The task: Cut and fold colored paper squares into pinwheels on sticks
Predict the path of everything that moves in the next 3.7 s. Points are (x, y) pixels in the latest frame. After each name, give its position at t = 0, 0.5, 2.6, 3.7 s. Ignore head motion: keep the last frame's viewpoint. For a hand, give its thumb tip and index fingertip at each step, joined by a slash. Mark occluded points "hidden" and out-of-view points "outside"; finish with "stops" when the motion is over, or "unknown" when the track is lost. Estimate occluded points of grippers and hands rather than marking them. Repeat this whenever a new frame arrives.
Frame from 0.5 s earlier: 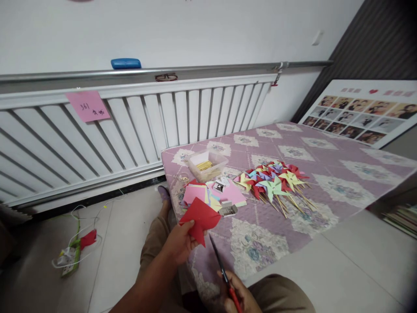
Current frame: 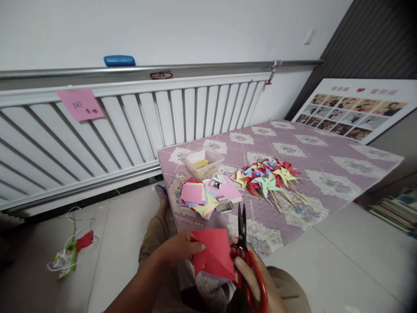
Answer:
red paper square: (212, 252) (213, 247) (200, 218) (201, 220)
red-handled scissors: (245, 255) (238, 250) (217, 272) (219, 272)
left hand: (202, 245)/(200, 243) (206, 240)/(209, 249) (194, 219)/(197, 219) (196, 222)/(198, 222)
right hand: (235, 254)/(232, 239) (223, 247)/(224, 236) (217, 285)/(206, 270) (216, 282)/(208, 267)

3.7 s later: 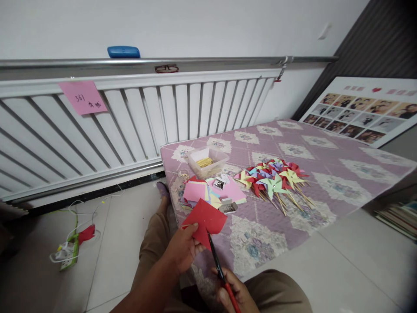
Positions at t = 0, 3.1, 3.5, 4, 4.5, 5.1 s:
red paper square: (205, 222) hidden (222, 241) (222, 240) (220, 238) (218, 236)
red-handled scissors: (222, 276) (267, 274) (270, 231) (264, 220) (267, 223) (267, 223)
right hand: (219, 287)/(210, 270) (259, 281)/(259, 267) (271, 236)/(269, 225) (269, 226)/(268, 217) (252, 238)/(254, 226) (243, 240)/(241, 230)

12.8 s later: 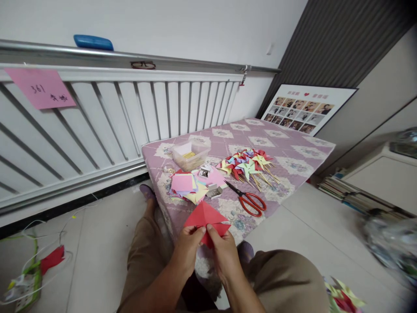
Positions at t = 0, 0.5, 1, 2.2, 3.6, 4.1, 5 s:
red paper square: (206, 222) (205, 220) (201, 213) (209, 219) (213, 233) (213, 237) (215, 223)
left hand: (209, 225)/(208, 226) (207, 221)/(206, 221) (202, 211)/(202, 208) (212, 222)/(210, 225) (206, 237)/(198, 245) (204, 242)/(196, 245) (201, 227)/(198, 222)
right hand: (207, 223)/(206, 223) (209, 222)/(207, 218) (214, 242)/(211, 226) (216, 228)/(216, 239) (219, 231)/(212, 227) (208, 240)/(205, 235) (213, 224)/(211, 224)

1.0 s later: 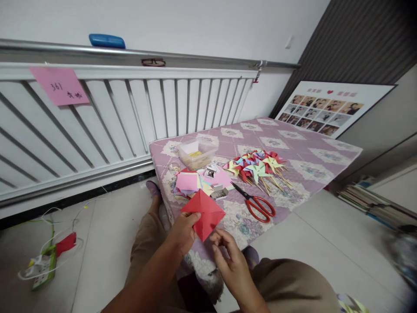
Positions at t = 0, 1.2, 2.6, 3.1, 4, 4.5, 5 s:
red paper square: (203, 214) (212, 221) (215, 236) (215, 241) (219, 226) (216, 226) (213, 227)
left hand: (205, 213)/(206, 209) (215, 224)/(213, 227) (208, 239)/(199, 246) (205, 244)/(197, 247) (203, 229)/(201, 223) (213, 229)/(214, 229) (213, 227)/(212, 225)
right hand: (216, 246)/(214, 229) (219, 231)/(218, 242) (221, 235)/(215, 229) (209, 243)/(206, 237) (216, 227)/(214, 227) (213, 227)/(211, 226) (211, 228)/(207, 223)

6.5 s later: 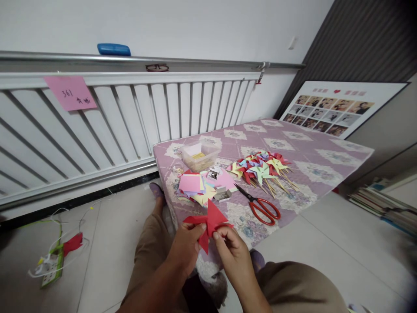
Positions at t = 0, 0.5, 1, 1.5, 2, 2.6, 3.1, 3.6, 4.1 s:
red paper square: (209, 223) (211, 224) (211, 225) (211, 226) (203, 223) (207, 237) (209, 240) (211, 237) (210, 236)
left hand: (210, 225)/(209, 223) (211, 226)/(211, 225) (211, 227)/(212, 228) (212, 228)/(212, 233) (203, 221)/(201, 224) (203, 233)/(201, 239) (203, 238)/(201, 246) (205, 239)/(207, 244) (208, 237)/(209, 243)
right hand: (215, 232)/(215, 243) (216, 231)/(218, 242) (216, 232)/(217, 243) (217, 232)/(217, 242) (236, 230)/(235, 228) (227, 246)/(214, 240) (221, 242)/(222, 251) (216, 236)/(220, 246) (216, 235)/(220, 242)

